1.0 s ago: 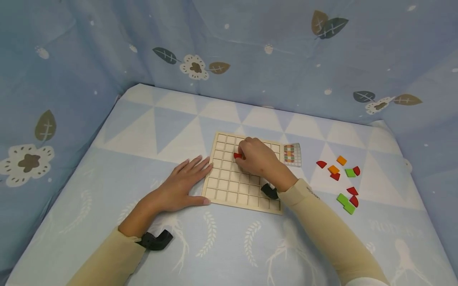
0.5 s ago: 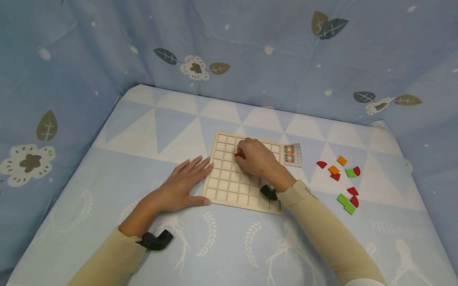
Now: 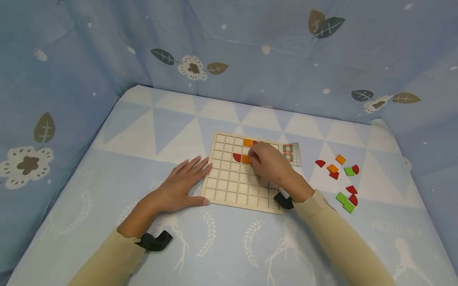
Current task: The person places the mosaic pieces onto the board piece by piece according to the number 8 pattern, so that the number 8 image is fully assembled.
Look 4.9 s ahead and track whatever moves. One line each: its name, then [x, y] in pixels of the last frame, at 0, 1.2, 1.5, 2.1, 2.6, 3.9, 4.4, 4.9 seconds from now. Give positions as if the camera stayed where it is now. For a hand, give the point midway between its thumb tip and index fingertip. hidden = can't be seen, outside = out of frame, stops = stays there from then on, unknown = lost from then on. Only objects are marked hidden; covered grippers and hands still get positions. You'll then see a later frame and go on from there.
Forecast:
right hand: [248, 158] [333, 184] [342, 185] [333, 171] [334, 170] [359, 171] [358, 177] [347, 167]

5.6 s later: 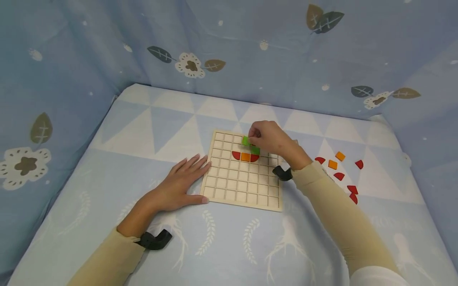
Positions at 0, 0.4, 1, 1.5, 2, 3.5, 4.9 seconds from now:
green square mosaic piece: [246, 141] [237, 146] stops
red quarter-circle mosaic piece: [354, 199] [354, 199] [354, 199] [354, 199] hidden [354, 193] [255, 131]
right hand: [248, 141] [238, 143] [238, 144] [263, 152] [317, 174] [355, 197] [257, 131]

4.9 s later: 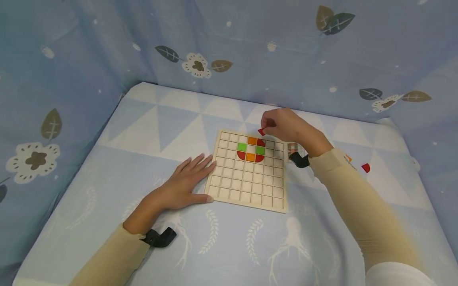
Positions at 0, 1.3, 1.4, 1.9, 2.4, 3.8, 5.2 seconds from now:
red quarter-circle mosaic piece: [261, 132] [244, 138] stops
green square mosaic piece: hidden hidden hidden hidden hidden [347, 196] [248, 165]
right hand: [263, 132] [247, 136] [254, 138] [296, 160] [341, 185] [347, 196] [249, 162]

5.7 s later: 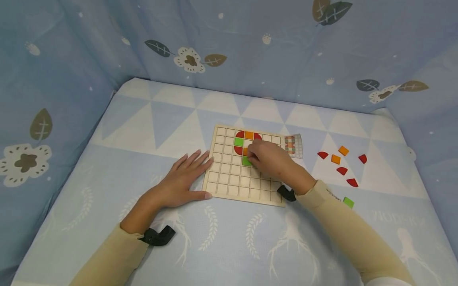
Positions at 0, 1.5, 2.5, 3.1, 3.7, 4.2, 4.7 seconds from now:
red quarter-circle mosaic piece: [352, 183] [354, 180] [353, 181] [333, 176] [269, 162] [257, 163] [256, 163]
right hand: [248, 160] [351, 183] [353, 185] [335, 179] [270, 162] [254, 160] [255, 163]

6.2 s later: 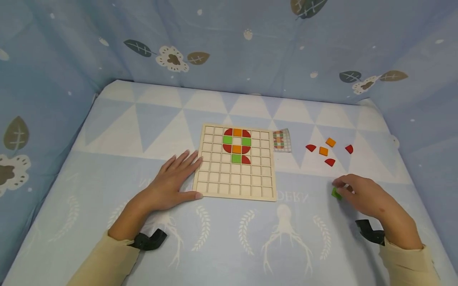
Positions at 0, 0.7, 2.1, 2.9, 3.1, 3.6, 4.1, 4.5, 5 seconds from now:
green square mosaic piece: [236, 159] [236, 159] [236, 159] [236, 159] [236, 159] [237, 160] [300, 164] [304, 166] [304, 166]
green square mosaic piece: [336, 192] [335, 188] [319, 178] stops
right hand: [333, 190] [334, 192] [304, 174] [236, 159] [236, 159] [240, 159] [300, 161] [318, 155] [325, 157]

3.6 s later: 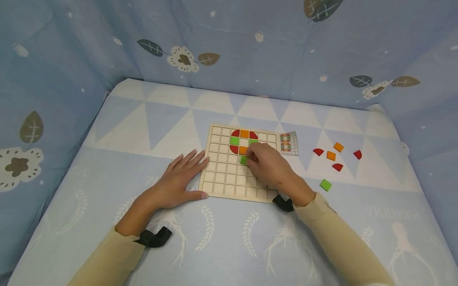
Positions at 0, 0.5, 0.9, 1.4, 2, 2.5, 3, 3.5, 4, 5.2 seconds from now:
green square mosaic piece: [244, 160] [307, 167] [312, 169] [312, 169] [312, 169] [312, 169] [312, 169] [312, 169] [312, 169] [263, 171]
orange square mosaic piece: [331, 156] [331, 156] [331, 157] [331, 158] [254, 157] [243, 160] stops
right hand: [247, 160] [307, 164] [326, 159] [332, 161] [256, 156] [241, 157] [251, 160] [303, 152] [315, 157] [263, 169]

